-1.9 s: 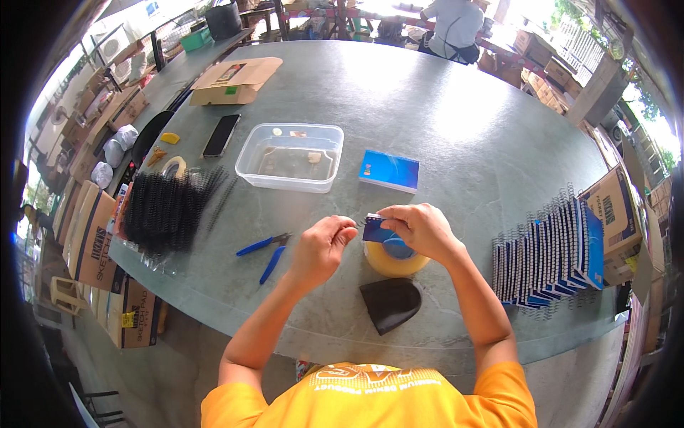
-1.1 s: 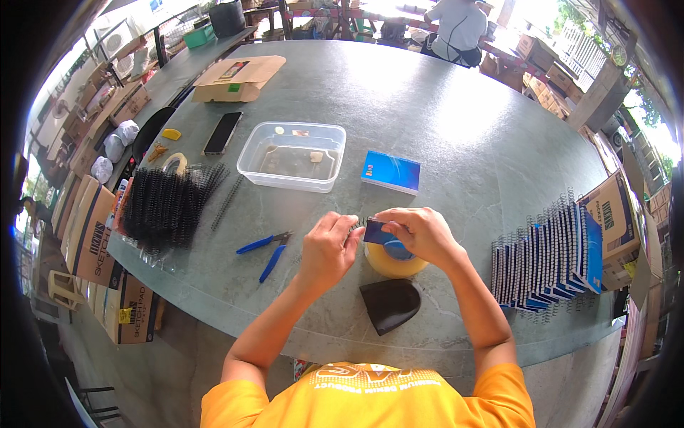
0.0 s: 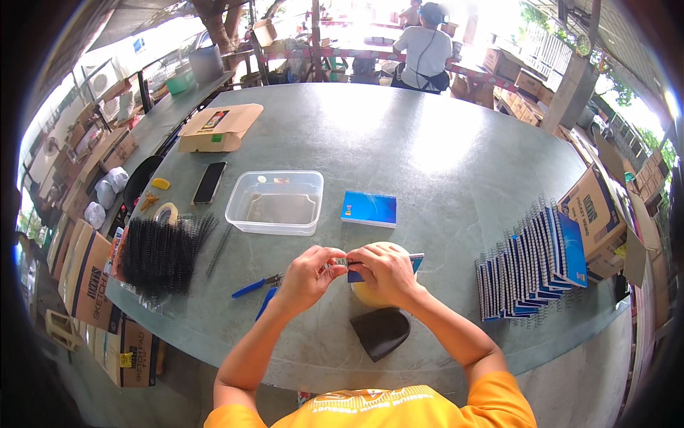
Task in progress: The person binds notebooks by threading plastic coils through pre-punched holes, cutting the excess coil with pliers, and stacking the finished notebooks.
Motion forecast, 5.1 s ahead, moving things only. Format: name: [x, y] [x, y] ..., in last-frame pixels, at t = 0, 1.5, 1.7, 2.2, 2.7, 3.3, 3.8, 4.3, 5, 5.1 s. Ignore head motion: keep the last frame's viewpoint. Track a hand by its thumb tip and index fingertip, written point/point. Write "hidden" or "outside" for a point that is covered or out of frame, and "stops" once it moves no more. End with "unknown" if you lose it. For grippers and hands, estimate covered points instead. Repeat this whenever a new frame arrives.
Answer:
black plastic binding coil: [342, 261] [332, 260] [332, 256] [332, 262] [324, 245] [323, 263] [320, 252] [346, 256] [361, 261] [363, 262]
blue-handled cutting pliers: [263, 289] [263, 289] [269, 292] [318, 286] [333, 270] [291, 298] stops
black curved rubber pad: [381, 332] [381, 332] [381, 332] [381, 332] [381, 332] [381, 332] [361, 307] [372, 302] [387, 277] [391, 282]
left hand: [338, 270]/[336, 262] [333, 292]/[327, 272] [273, 312]/[269, 282] [305, 304]/[308, 282] [315, 283]/[317, 258] [342, 322]/[333, 304] [344, 285]/[352, 267] [350, 282]/[367, 267] [362, 266]/[375, 246] [370, 272]/[383, 253]
right hand: [352, 267]/[352, 259] [390, 269]/[387, 254] [363, 264]/[356, 248] [350, 260]/[356, 254] [350, 264]/[353, 256] [345, 259]/[346, 255] [397, 271]/[395, 260] [393, 277]/[388, 265] [386, 281]/[381, 266] [388, 281]/[381, 266]

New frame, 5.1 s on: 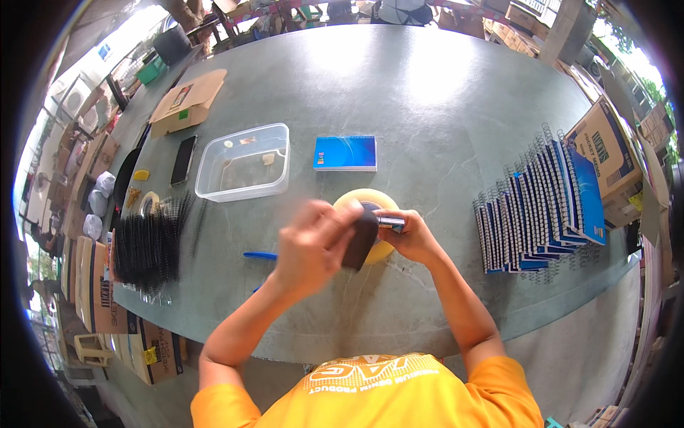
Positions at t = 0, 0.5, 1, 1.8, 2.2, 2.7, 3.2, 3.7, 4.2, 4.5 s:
blue pocket notebook: [376, 221] [357, 221] [362, 229] [351, 229] [346, 245] [454, 221] [594, 93] [594, 191] [587, 189] [587, 189]
black plastic binding coil: [338, 214] [352, 216] [361, 223] [342, 220] [335, 237] [460, 191] [534, 186] [580, 184] [572, 184] [572, 184]
black curved rubber pad: [359, 239] [367, 290] [357, 292] stops
left hand: [342, 226]/[350, 203] [362, 275]/[369, 256] [363, 227]/[355, 213] [394, 234]/[396, 224] [386, 243]/[394, 238] [384, 225]/[362, 165] [547, 110]/[562, 92] [571, 195]/[559, 151] [413, 156]/[415, 135] [326, 169]/[323, 154]
right hand: [372, 231]/[363, 215] [368, 228]/[359, 216] [386, 231]/[378, 218] [389, 235]/[387, 228] [384, 242]/[379, 229] [473, 240]/[474, 224] [598, 203]/[584, 179] [606, 209]/[595, 178] [615, 209]/[609, 184] [577, 303]/[574, 256]

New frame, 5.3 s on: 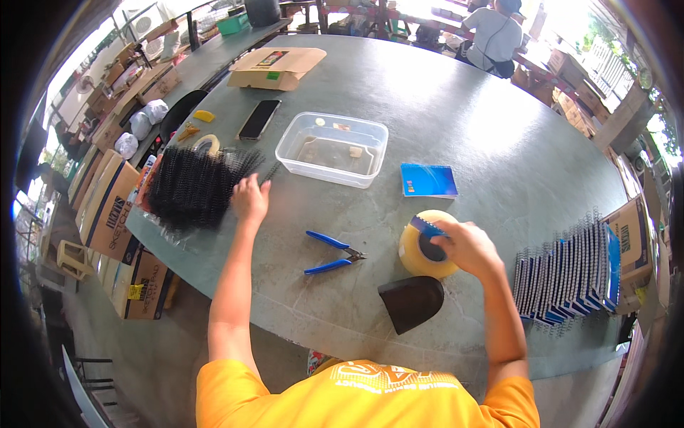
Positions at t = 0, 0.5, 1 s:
blue pocket notebook: [433, 230] [422, 218] [434, 231]
black plastic binding coil: [264, 179] [257, 206] hidden
left hand: [266, 183]/[259, 179] [245, 226]/[238, 225] [390, 255]/[391, 211]
right hand: [438, 240]/[438, 227] [434, 230]/[438, 221] [415, 237]/[420, 222]

